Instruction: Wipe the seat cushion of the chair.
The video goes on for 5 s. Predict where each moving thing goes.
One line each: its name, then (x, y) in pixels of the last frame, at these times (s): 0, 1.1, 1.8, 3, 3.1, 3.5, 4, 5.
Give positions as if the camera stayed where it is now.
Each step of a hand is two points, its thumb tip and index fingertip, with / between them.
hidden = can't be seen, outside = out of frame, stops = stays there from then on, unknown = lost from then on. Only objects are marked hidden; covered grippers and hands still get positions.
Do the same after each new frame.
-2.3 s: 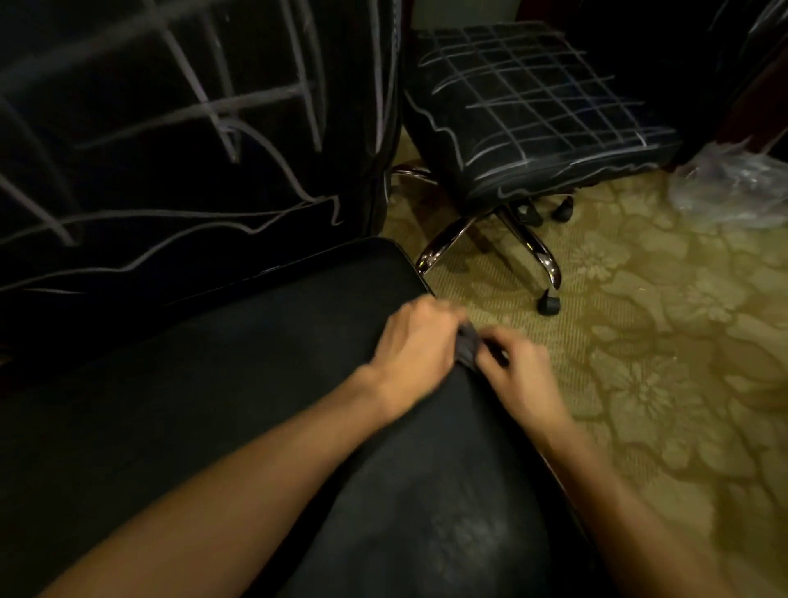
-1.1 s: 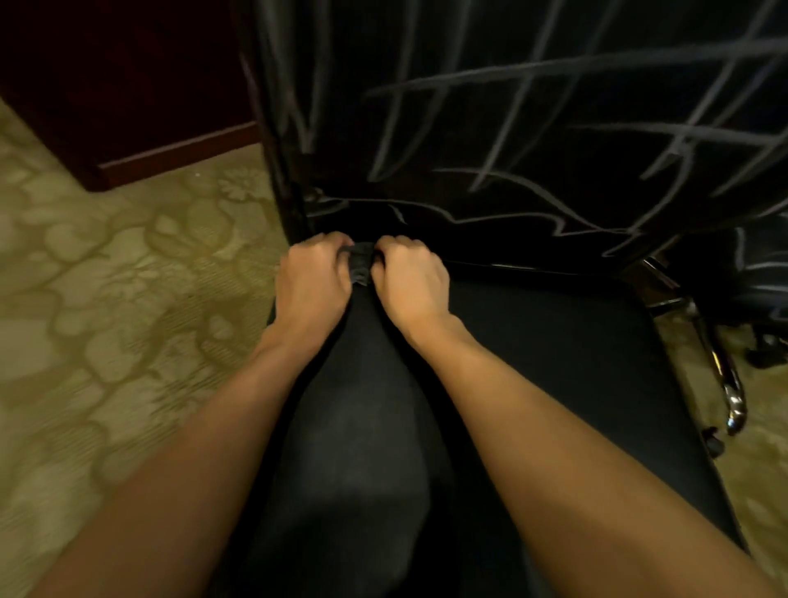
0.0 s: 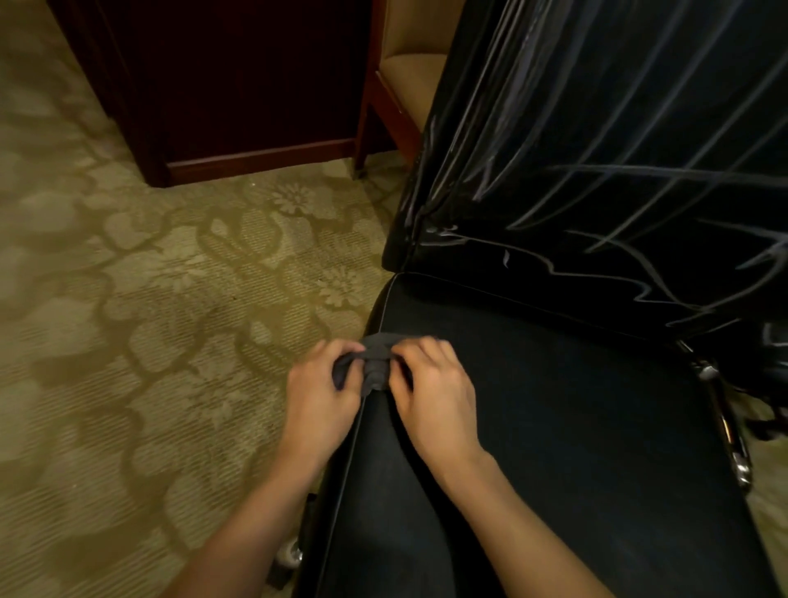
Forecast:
dark gray cleaning cloth: (378, 358) (451, 233) (469, 233) (442, 239) (443, 240) (479, 259) (563, 266) (466, 235)
left hand: (356, 359)/(361, 350) (427, 248)/(428, 238) (446, 238)/(446, 229) (425, 246)/(428, 235) (423, 247)/(425, 237) (458, 265)/(461, 254) (538, 274)/(543, 263) (440, 242)/(442, 231)
right hand: (394, 366)/(395, 355) (470, 261)/(475, 254) (489, 255)/(491, 242) (460, 266)/(464, 256) (458, 270)/(464, 260) (495, 283)/(500, 275) (584, 284)/(587, 276) (492, 253)/(489, 250)

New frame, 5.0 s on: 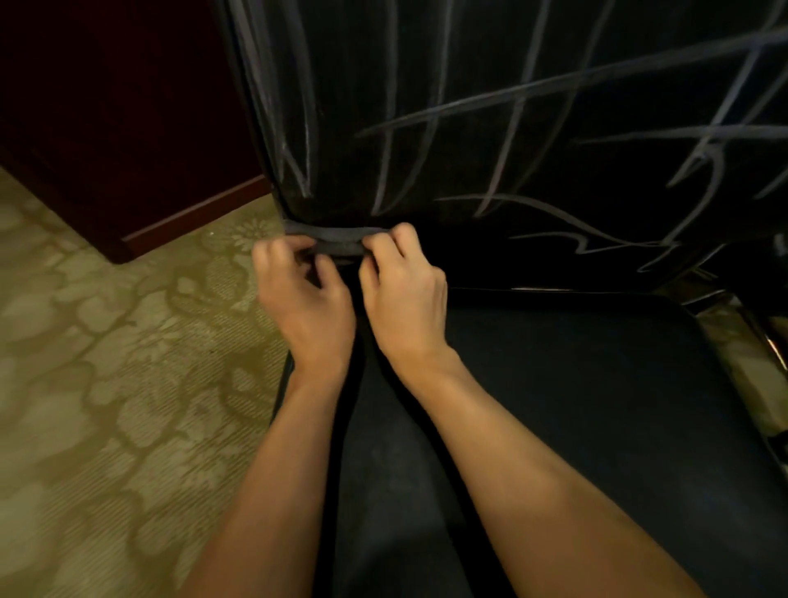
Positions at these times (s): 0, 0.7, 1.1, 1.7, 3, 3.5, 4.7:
dark gray cleaning cloth: (340, 240) (374, 247) (553, 252) (589, 262) (594, 251) outside outside
left hand: (316, 257)/(312, 244) (350, 260)/(347, 248) (521, 265)/(525, 252) (560, 273)/(562, 264) (559, 260)/(559, 252) (764, 344)/(769, 336) (777, 370)/(783, 359)
right hand: (372, 252)/(374, 249) (401, 261)/(405, 253) (583, 267)/(586, 259) (614, 281)/(620, 275) (618, 274)/(620, 271) outside outside

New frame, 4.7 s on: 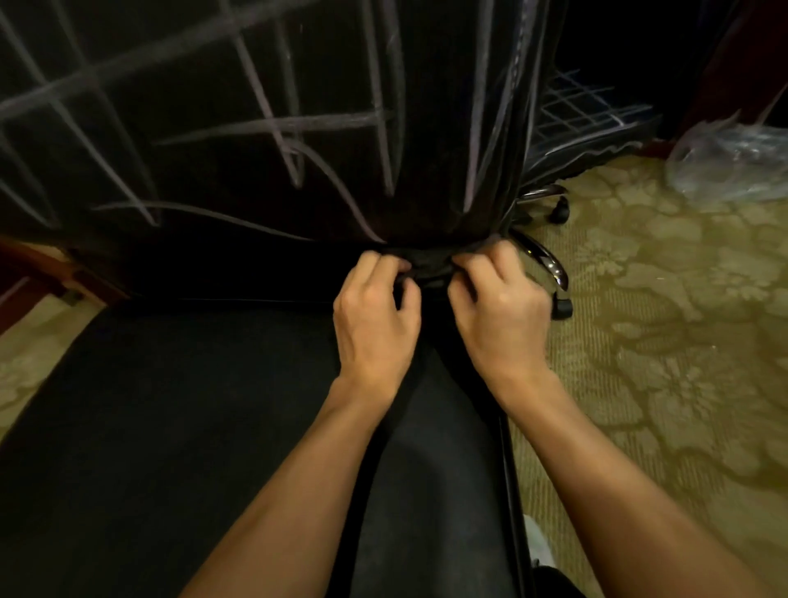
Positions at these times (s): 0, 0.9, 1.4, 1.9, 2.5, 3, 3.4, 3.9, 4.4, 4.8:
dark gray cleaning cloth: (432, 265) (457, 294) (468, 293) (461, 293) (482, 315) (638, 396) (619, 426) (606, 424) (586, 413) (606, 442)
left hand: (404, 277)/(403, 267) (435, 297)/(433, 286) (445, 296)/(444, 285) (441, 298)/(440, 288) (458, 320)/(459, 307) (579, 415)/(577, 402) (592, 440)/(593, 428) (585, 434)/(584, 423) (573, 439)/(567, 427) (591, 474)/(577, 452)
right hand: (459, 270)/(463, 263) (481, 313)/(487, 299) (486, 314)/(491, 298) (481, 315)/(484, 294) (499, 341)/(503, 322) (692, 424)/(691, 392) (662, 447)/(663, 422) (643, 440)/(644, 419) (607, 427)/(605, 406) (642, 451)/(649, 433)

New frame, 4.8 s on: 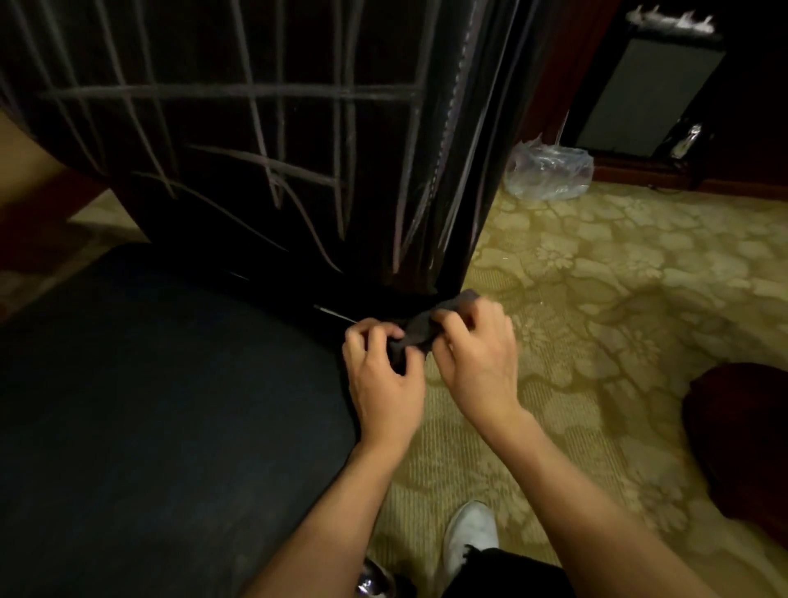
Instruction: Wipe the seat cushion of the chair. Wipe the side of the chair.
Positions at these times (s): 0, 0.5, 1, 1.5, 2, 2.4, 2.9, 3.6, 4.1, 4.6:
dark gray cleaning cloth: (421, 329) (451, 447) (521, 458) (514, 448) (502, 444) (499, 413) (516, 400) (509, 310) (560, 311) (579, 296)
left hand: (411, 348)/(403, 338) (413, 370)/(414, 381) (515, 419)/(509, 398) (483, 417)/(486, 415) (476, 421)/(463, 391) (479, 401)/(481, 382) (453, 381)/(496, 361) (496, 320)/(474, 318) (532, 328)/(513, 314) (533, 323)/(512, 293)
right hand: (444, 333)/(445, 320) (469, 447)/(466, 391) (536, 401)/(533, 390) (538, 424)/(525, 393) (537, 423)/(518, 402) (560, 406)/(556, 404) (563, 347)/(549, 334) (507, 273)/(511, 243) (560, 257)/(602, 254) (604, 267)/(648, 191)

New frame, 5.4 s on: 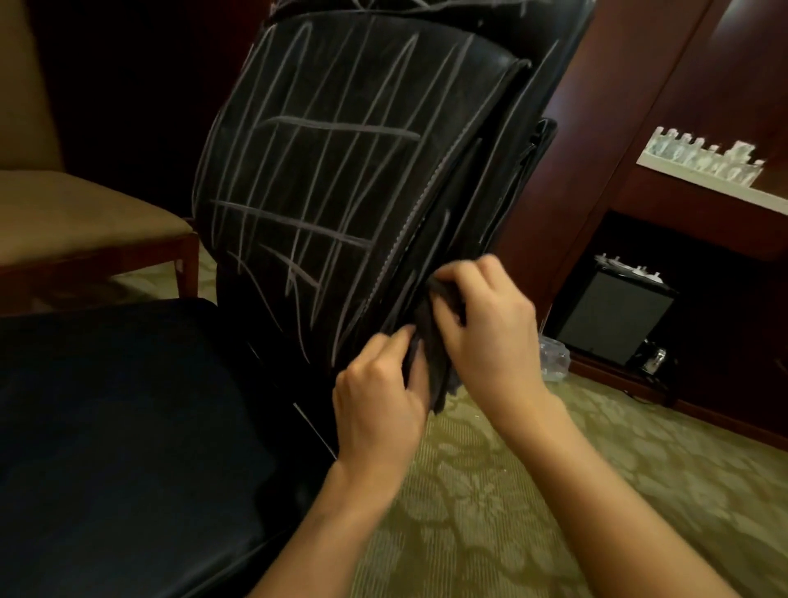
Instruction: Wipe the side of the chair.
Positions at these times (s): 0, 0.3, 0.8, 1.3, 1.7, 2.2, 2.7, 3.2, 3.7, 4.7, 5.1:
dark gray cleaning cloth: (430, 339) (461, 257) (475, 206) (482, 182) (462, 234) (515, 88) (512, 52) (510, 42) (512, 21) (533, 50) outside
left hand: (421, 342)/(412, 320) (446, 270)/(436, 248) (467, 224)/(450, 198) (471, 201)/(459, 176) (456, 249)/(449, 244) (499, 104)/(498, 94) (493, 69)/(491, 66) (494, 50)/(495, 66) (489, 18)/(495, 30) (512, 13)/outside outside
right hand: (434, 289)/(440, 278) (471, 204)/(478, 188) (485, 155)/(492, 138) (499, 131)/(506, 115) (466, 206)/(474, 188) (525, 57)/(532, 40) (528, 16)/(540, 0) (513, 17)/(527, 4) outside (560, 60)/(556, 58) outside

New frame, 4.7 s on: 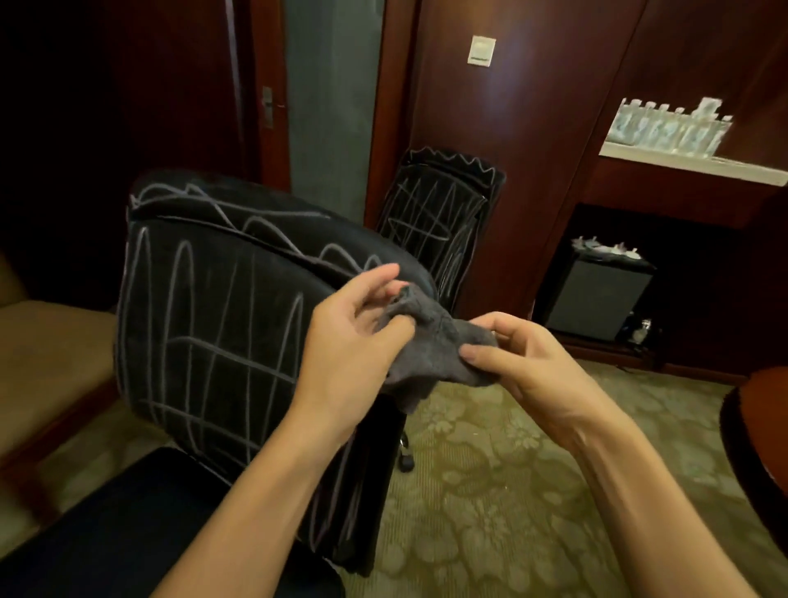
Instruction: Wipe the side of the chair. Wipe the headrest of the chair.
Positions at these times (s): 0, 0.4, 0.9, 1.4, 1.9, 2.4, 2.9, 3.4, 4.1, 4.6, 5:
dark gray cleaning cloth: (431, 348) (454, 269) (404, 261) (296, 292) (275, 138) (370, 241) (434, 229) (396, 250) (377, 243) (291, 198) (134, 169)
left hand: (405, 318)/(402, 266) (442, 233)/(432, 235) (398, 252)/(369, 237) (278, 232)/(299, 231) (252, 126)/(302, 77) (316, 198)/(363, 178) (410, 192)/(423, 164) (372, 239)/(391, 224) (347, 221)/(372, 216) (264, 176)/(283, 175) (105, 163)/(127, 164)
right hand: (458, 352)/(455, 340) (470, 234)/(473, 248) (427, 198)/(406, 211) (338, 231)/(323, 231) (336, 42)/(372, 119) (462, 230)/(458, 216) (465, 233)/(467, 231) (400, 255)/(424, 247) (394, 241)/(400, 242) (308, 189)/(316, 195) (143, 155)/(157, 164)

